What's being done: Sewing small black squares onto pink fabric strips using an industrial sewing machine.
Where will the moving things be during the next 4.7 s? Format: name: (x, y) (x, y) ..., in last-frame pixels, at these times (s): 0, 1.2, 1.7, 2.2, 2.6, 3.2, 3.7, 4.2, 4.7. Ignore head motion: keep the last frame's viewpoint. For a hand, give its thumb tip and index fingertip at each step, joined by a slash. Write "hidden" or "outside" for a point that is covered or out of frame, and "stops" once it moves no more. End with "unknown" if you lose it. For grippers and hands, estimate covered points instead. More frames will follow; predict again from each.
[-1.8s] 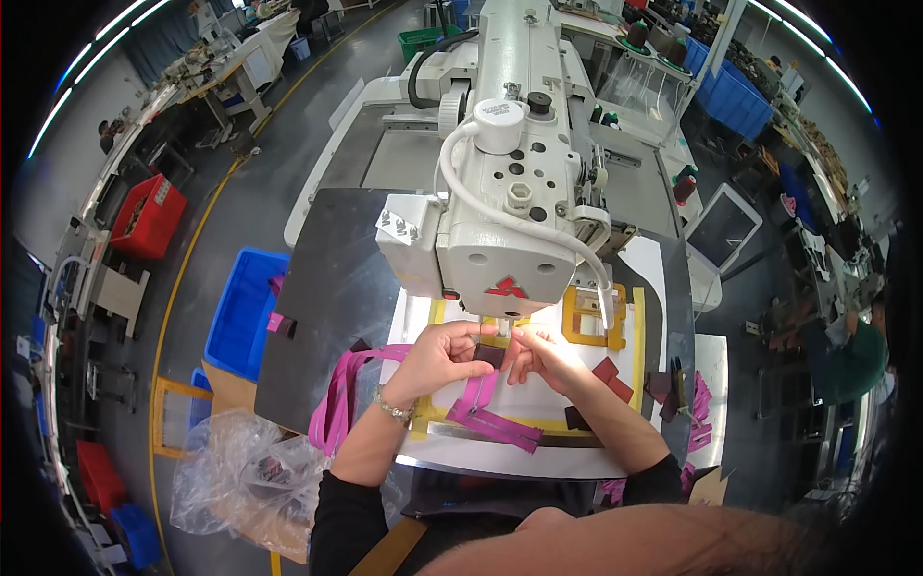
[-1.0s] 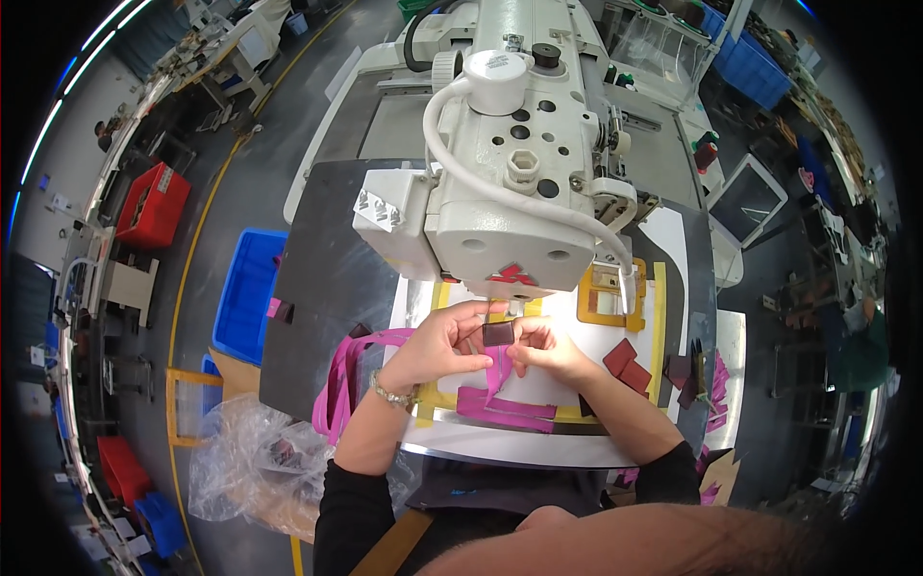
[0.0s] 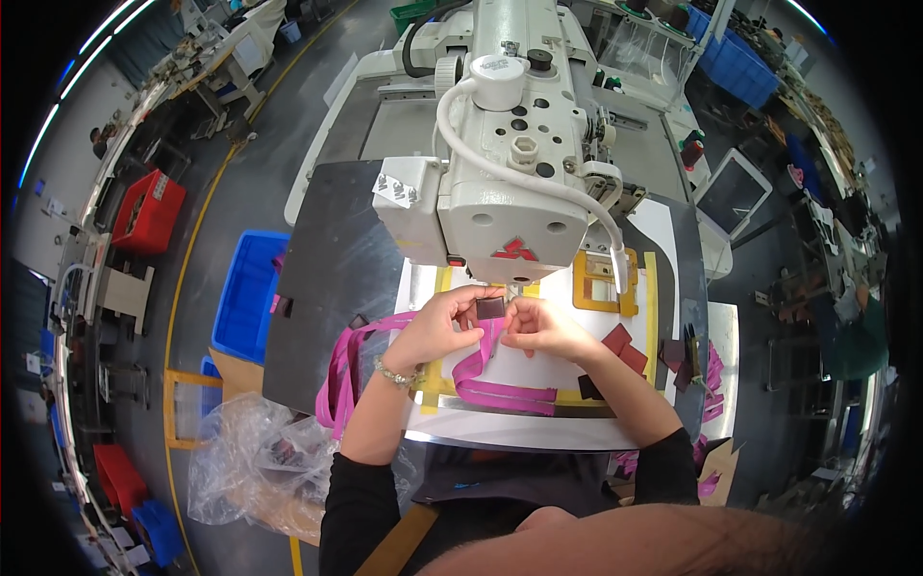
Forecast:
pink zipper strip with black end tab: (467, 380) (491, 392) (482, 391) stops
small black and red square: (616, 340) (615, 339) (606, 343) (539, 351) (531, 342) (535, 347) (526, 340) (523, 329) (524, 329)
left hand: (482, 334)/(500, 293) (503, 356)/(514, 356) (509, 350)/(528, 346) (523, 372)/(530, 360) (528, 359)/(525, 348) (522, 364)/(527, 353) (518, 341)/(511, 342) (516, 332)/(506, 334) (518, 332)/(508, 332)
right hand: (503, 341)/(508, 332) (599, 354)/(629, 329) (607, 340)/(619, 333) (541, 349)/(537, 345) (534, 345)/(531, 343) (534, 341)/(531, 346) (526, 336)/(519, 336) stops

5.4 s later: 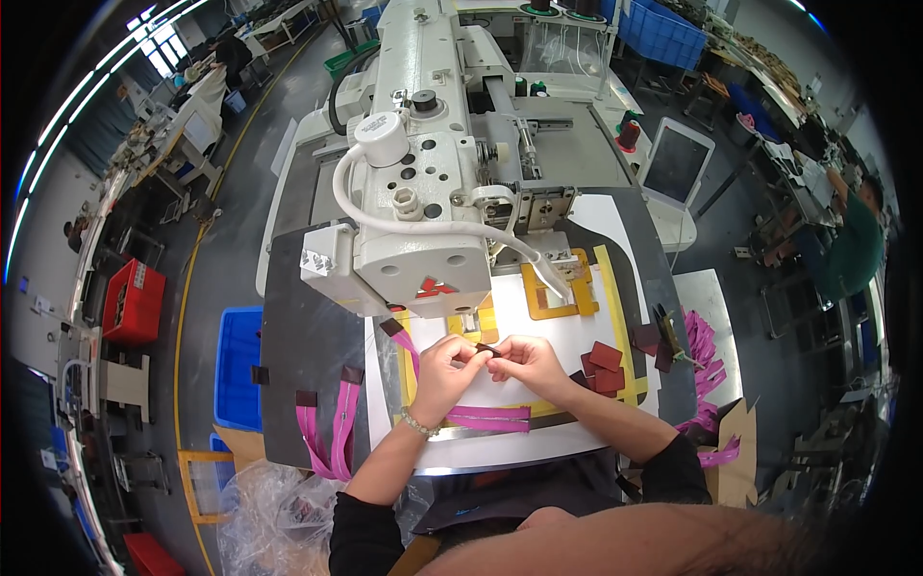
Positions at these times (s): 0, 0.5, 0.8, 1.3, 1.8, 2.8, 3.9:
right hand: (491, 363)/(488, 360) (495, 360)/(493, 362) (496, 361)/(494, 363) (497, 358)/(495, 361) stops

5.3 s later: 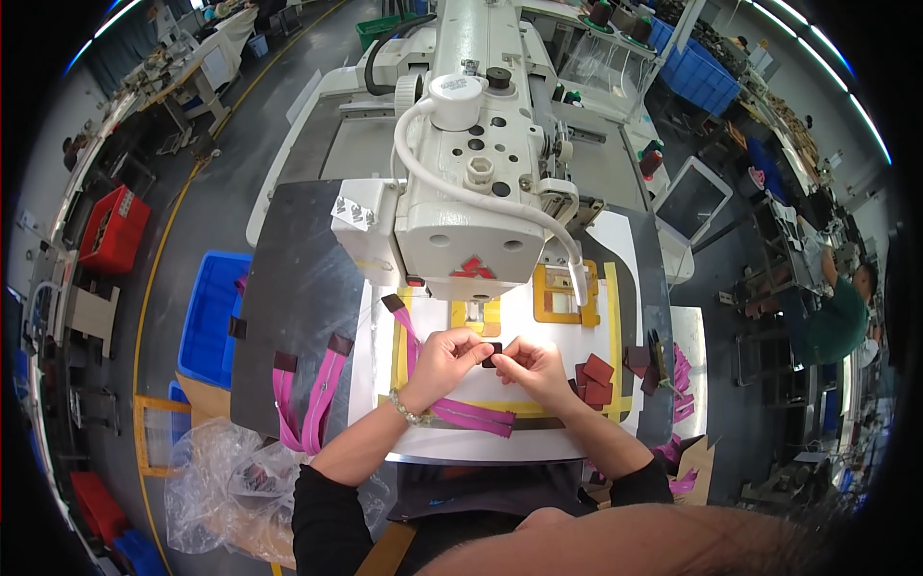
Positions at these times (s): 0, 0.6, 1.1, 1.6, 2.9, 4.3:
small black and red square: (492, 353) (493, 341) (477, 317) (475, 310) stops
left hand: (490, 348)/(487, 355) (494, 349)/(481, 359) (462, 332)/(455, 327) (468, 339)/(468, 320) (460, 336)/(464, 314) (452, 349)/(460, 322)
right hand: (495, 359)/(497, 363) (498, 350)/(501, 359) (479, 317)/(486, 331) (475, 304)/(483, 319) (504, 340)/(488, 323) (656, 372)/(653, 362)

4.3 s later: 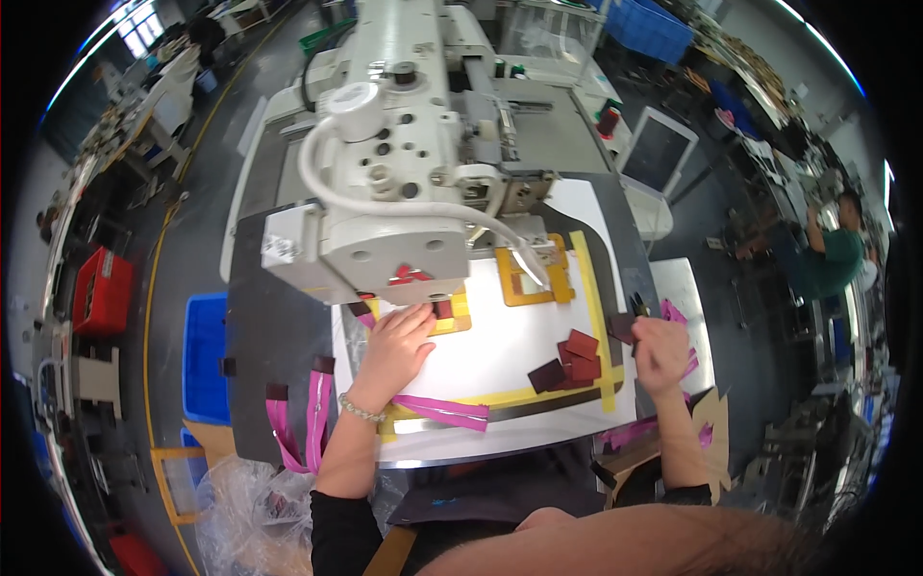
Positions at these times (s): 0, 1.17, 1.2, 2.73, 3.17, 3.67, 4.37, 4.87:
pink zipper strip with black end tab: (411, 405) (309, 371) (312, 371) (290, 388) stops
bunch of pink zipper strips: (678, 328) (660, 365) (659, 363) (593, 383) (504, 369) (511, 368) stops
single pink zipper strip: hidden hidden hidden hidden hidden (488, 346) (510, 298) (507, 299)
left hand: (432, 348)/(434, 321) (284, 386)/(262, 341) (287, 385)/(266, 340) (443, 410)/(433, 362) (437, 391)/(434, 358) (441, 379)/(439, 366) (448, 341)/(439, 341) (428, 332)/(418, 336)
right hand: (645, 337)/(640, 328) (656, 371)/(665, 389) (657, 369)/(664, 391) (609, 381)/(607, 366) (491, 363)/(468, 334) (526, 358)/(510, 340) (505, 290)/(521, 302) (503, 291)/(523, 302)

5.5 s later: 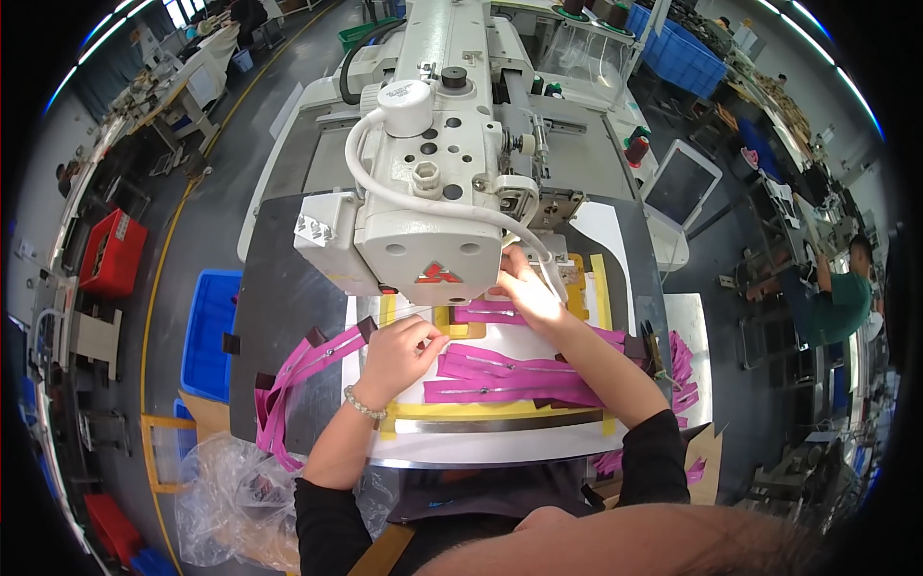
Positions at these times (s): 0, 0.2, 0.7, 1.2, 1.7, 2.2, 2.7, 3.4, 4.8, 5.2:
left hand: (447, 340)/(434, 342) (457, 345)/(449, 344) (485, 384)/(486, 354) (486, 393)/(487, 361) (485, 395)/(489, 361) (486, 397)/(488, 361) (486, 398)/(487, 362) (487, 400)/(491, 363) (486, 399)/(487, 360) (482, 408)/(484, 382)
right hand: (489, 272)/(491, 250) (492, 305)/(486, 283) (526, 332)/(507, 321) (521, 338)/(508, 324) (518, 333)/(505, 324) (524, 333)/(512, 324) (542, 330)/(531, 321) (525, 335)/(509, 322) (517, 340)/(509, 324) (514, 344)/(493, 327)

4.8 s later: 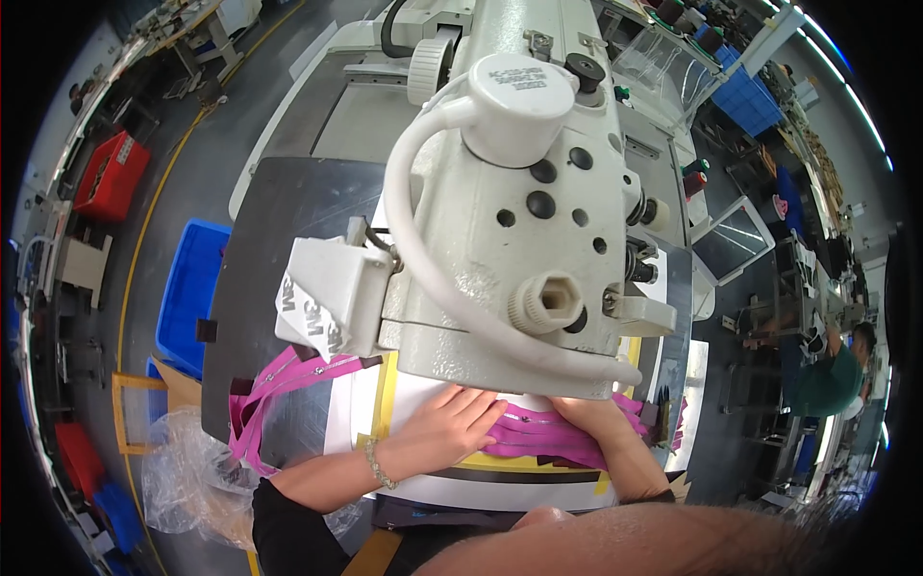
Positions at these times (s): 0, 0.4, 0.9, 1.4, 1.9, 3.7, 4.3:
left hand: (490, 442)/(500, 403) (482, 448)/(489, 419) (476, 454)/(486, 415) (481, 454)/(499, 417) (483, 455)/(499, 416) (491, 458)/(489, 426) (498, 442)/(503, 405)

